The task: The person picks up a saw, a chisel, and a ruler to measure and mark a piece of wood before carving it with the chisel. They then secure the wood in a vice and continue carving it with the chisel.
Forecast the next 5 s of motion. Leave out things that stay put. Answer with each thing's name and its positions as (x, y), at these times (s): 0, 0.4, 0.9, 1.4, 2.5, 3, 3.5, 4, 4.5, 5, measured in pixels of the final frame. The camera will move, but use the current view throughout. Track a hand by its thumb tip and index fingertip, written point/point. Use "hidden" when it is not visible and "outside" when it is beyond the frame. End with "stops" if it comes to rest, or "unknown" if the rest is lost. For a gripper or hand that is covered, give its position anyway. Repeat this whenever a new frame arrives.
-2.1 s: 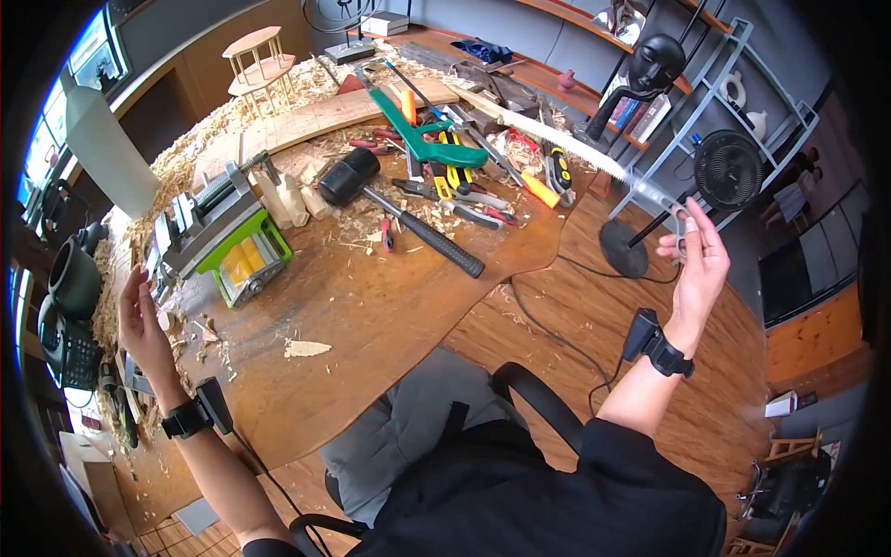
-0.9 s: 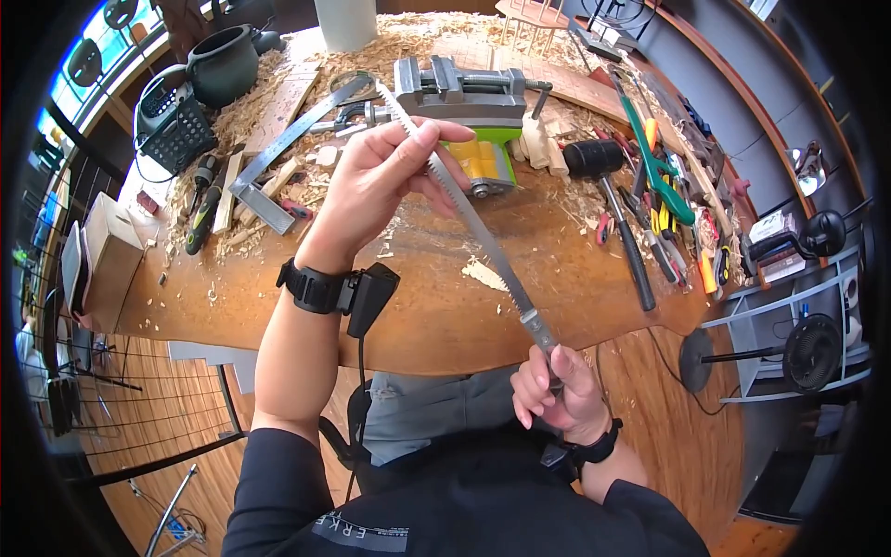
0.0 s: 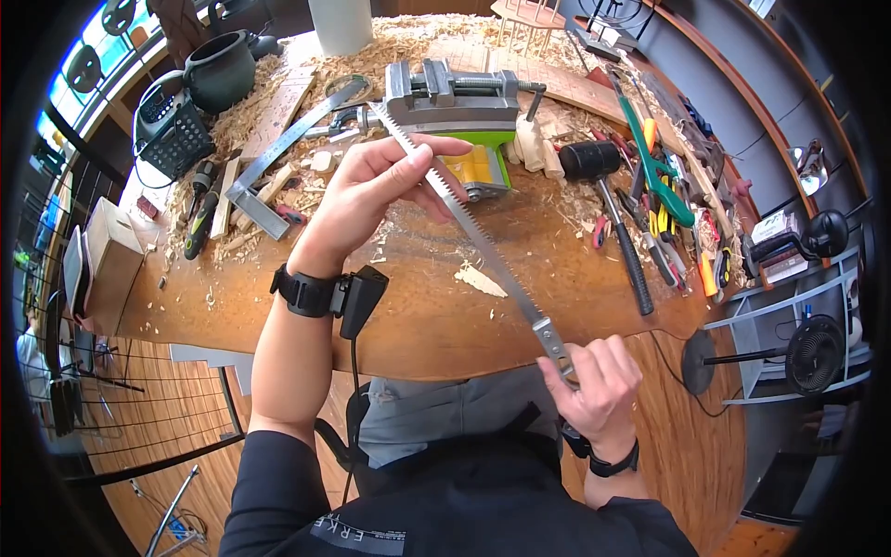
narrow hand saw with grey metal handle: (480, 244) (483, 241) (485, 240) (754, 255) (731, 240) stops
orange-handled chisel: (700, 253) (700, 253) (700, 253) (700, 253) (700, 253) (700, 253) (700, 254) (731, 282) (747, 285) (734, 282)
left hand: (422, 144)/(461, 152) (426, 157)/(462, 161) (424, 175)/(463, 170) (406, 144)/(449, 147) (342, 110)/(345, 89) stops
right hand: (548, 360)/(570, 354) (565, 353)/(577, 343) (578, 345)/(588, 335) (699, 308)/(705, 320) (726, 260)/(732, 272) (737, 269)/(741, 271) (704, 286)/(713, 283) (738, 314)/(747, 309) (758, 336)/(763, 325) (755, 326)/(746, 319)

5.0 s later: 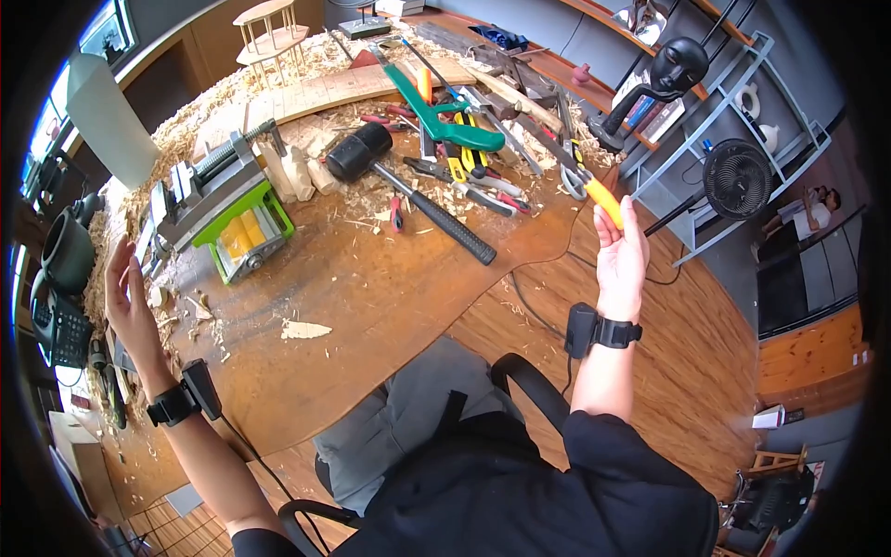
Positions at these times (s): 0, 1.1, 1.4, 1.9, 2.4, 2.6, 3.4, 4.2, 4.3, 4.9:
orange-handled chisel: (579, 173) (541, 169) stops
black rubber mallet: (408, 194) (408, 194) (408, 194) (409, 195) (411, 189) (398, 194) (354, 192) stops
split wood half with small dark knots: (281, 174) (281, 174) (281, 174) (281, 174) (281, 174) (281, 174) (281, 180) (287, 183) (299, 187) (204, 204)
plain split wood half: (297, 171) (297, 171) (297, 171) (297, 171) (297, 171) (297, 171) (291, 172) (295, 172) (307, 175) (212, 187)
left hand: (131, 263)/(125, 239) (134, 261)/(127, 239) (134, 261)/(127, 240) (131, 262)/(122, 241) (122, 265)/(115, 244) (128, 262)/(121, 241) (145, 259)/(139, 237) (142, 259)/(133, 237) (142, 260)/(133, 236) (125, 265)/(173, 236)
right hand: (631, 202)/(617, 200) (560, 188)/(570, 182) (516, 204)/(525, 195) (453, 239)/(462, 216) (463, 228)/(472, 210) (420, 209)/(432, 193) (281, 196)/(289, 173) (316, 175)/(327, 165) (344, 166)/(347, 156) (270, 143)/(262, 126)

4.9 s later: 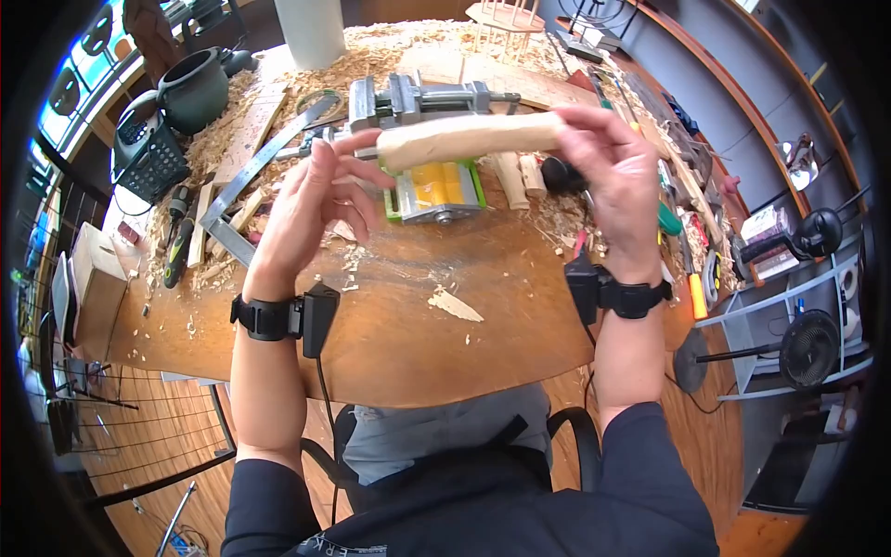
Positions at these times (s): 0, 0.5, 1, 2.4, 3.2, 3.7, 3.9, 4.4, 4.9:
split wood half with small dark knots: (469, 141) (421, 182) (430, 186) (402, 177) (397, 162) (455, 145) (435, 149) (412, 187) (435, 223)
plain split wood half: (469, 127) (420, 170) (430, 175) (414, 169) (406, 154) (470, 148) (451, 150) (431, 186) (458, 222)
left hand: (317, 137)/(378, 142) (397, 199)/(396, 164) (408, 210)/(404, 174) (413, 232)/(461, 174) (401, 231)/(457, 191) (410, 217)/(431, 160) (430, 217)/(380, 118) (438, 236)/(427, 177) (439, 250)/(445, 190)
right hand: (566, 133)/(558, 109) (476, 185)/(463, 157) (492, 175)/(474, 152) (456, 219)/(426, 196) (458, 225)/(426, 191) (438, 240)/(423, 175) (431, 253)/(414, 204) (422, 264)/(413, 225) (428, 260)/(419, 210)

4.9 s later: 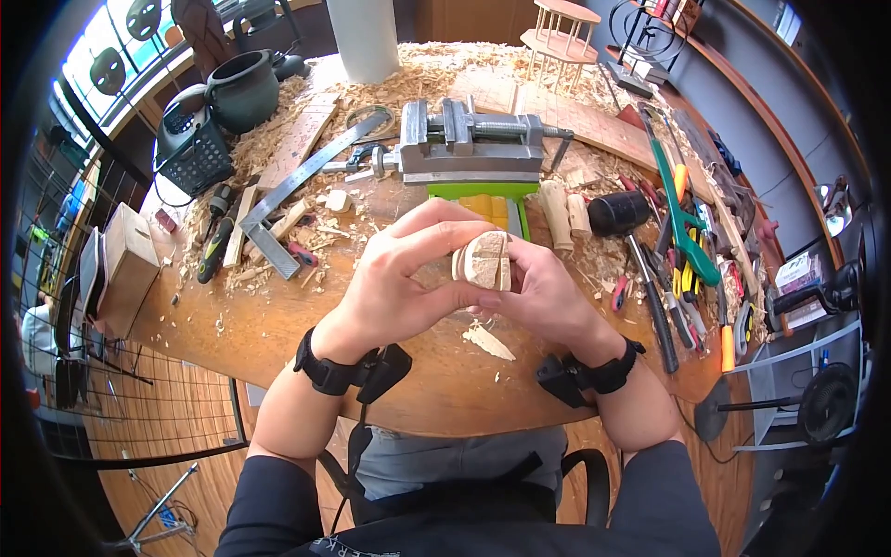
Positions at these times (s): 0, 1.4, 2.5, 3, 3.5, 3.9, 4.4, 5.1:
split wood half with small dark knots: (479, 262) (517, 244) (518, 247) (493, 289) (501, 280) (498, 269) (503, 269) (494, 281)
plain split wood half: (503, 263) (527, 255) (543, 258) (512, 293) (522, 281) (519, 263) (523, 262) (510, 296)
left hand: (481, 290)/(493, 231) (497, 275)/(506, 256) (496, 280)/(502, 218) (478, 309)/(498, 256) (502, 316)/(507, 258) (504, 305)/(502, 248) (524, 292)/(501, 218) (510, 286)/(502, 245)
right hand: (468, 297)/(464, 244) (584, 195)/(549, 209) (535, 259)/(554, 204) (485, 333)/(492, 246) (496, 309)/(513, 237) (502, 278)/(511, 234) (507, 273)/(515, 233) (512, 250)/(510, 237)

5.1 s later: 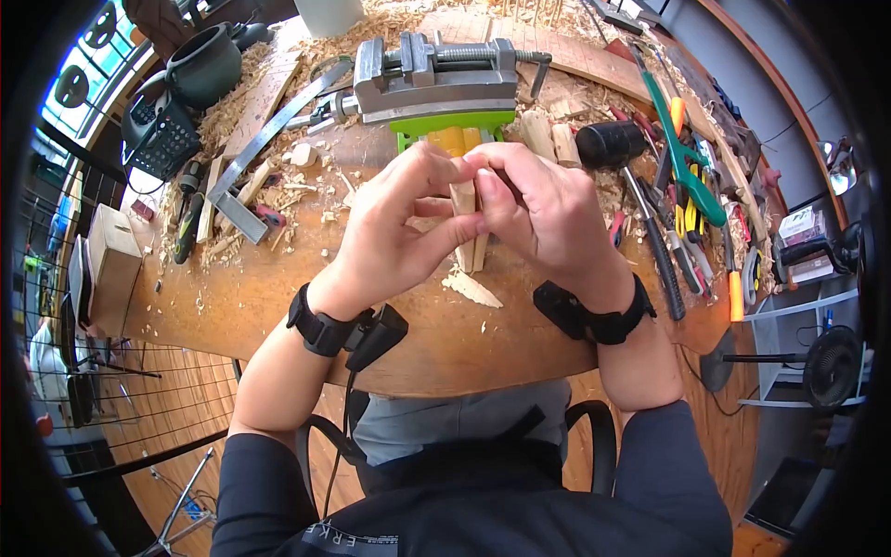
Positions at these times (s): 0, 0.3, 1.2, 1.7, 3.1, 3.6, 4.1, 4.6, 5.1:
split wood half with small dark knots: (464, 217) (463, 217) (394, 178) (349, 148) (340, 150) (354, 168) (364, 170) (397, 174) (476, 147)
plain split wood half: (482, 234) (484, 237) (559, 170) (560, 136) (543, 73) (555, 75) (601, 82) (566, 82) (566, 82)
left hand: (483, 222)/(469, 175) (481, 223)/(471, 173) (359, 113)/(348, 96) (282, 102)/(289, 96) (277, 102)/(285, 94) (285, 100)/(297, 80) (295, 101)/(312, 79) (319, 108)/(340, 90) (434, 180)/(427, 124)
right hand: (480, 179)/(476, 165) (486, 180)/(480, 168) (625, 99)/(575, 86) (642, 96)/(604, 82) (599, 115)/(596, 86) (625, 104)/(616, 83) (639, 98)/(629, 83) (484, 166)/(468, 167) (546, 123)/(518, 134)

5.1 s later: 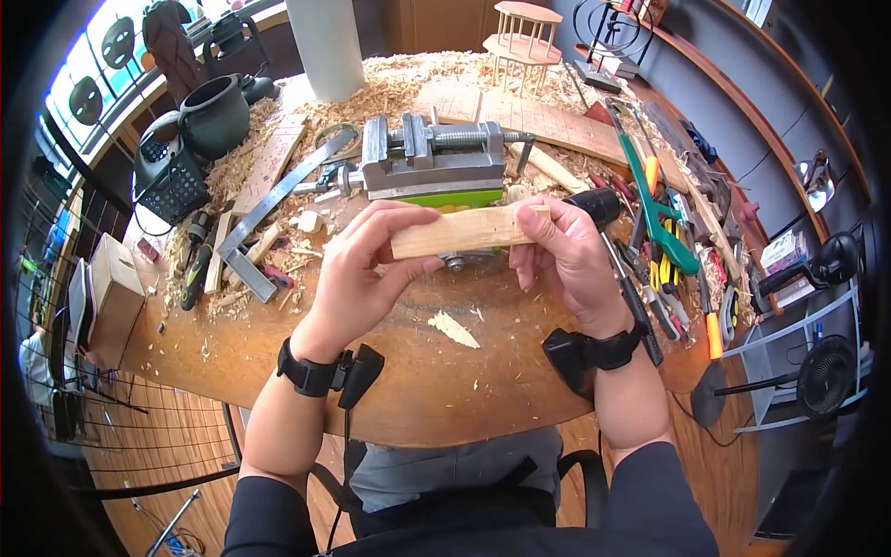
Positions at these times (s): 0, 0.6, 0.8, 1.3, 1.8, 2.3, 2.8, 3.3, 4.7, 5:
split wood half with small dark knots: (469, 230) (452, 222) (451, 222) (453, 222) (442, 216) (465, 217) (476, 225) (469, 224) (460, 264) (446, 264)
left hand: (434, 258)/(429, 210) (365, 208)/(409, 207) (360, 207)/(399, 222) (365, 204)/(397, 213) (361, 206)/(383, 207) (401, 256)/(413, 219) (434, 286)/(433, 210) (424, 272)/(424, 210) (448, 285)/(458, 264) (434, 251)/(438, 273)
right hand: (528, 208)/(505, 216) (545, 207)/(499, 227) (555, 206)/(501, 226) (562, 204)/(499, 230) (550, 204)/(497, 230) (544, 205)/(525, 177) (545, 212)/(543, 170) (562, 198)/(542, 179) (510, 234)/(496, 215) (504, 243)/(487, 225)

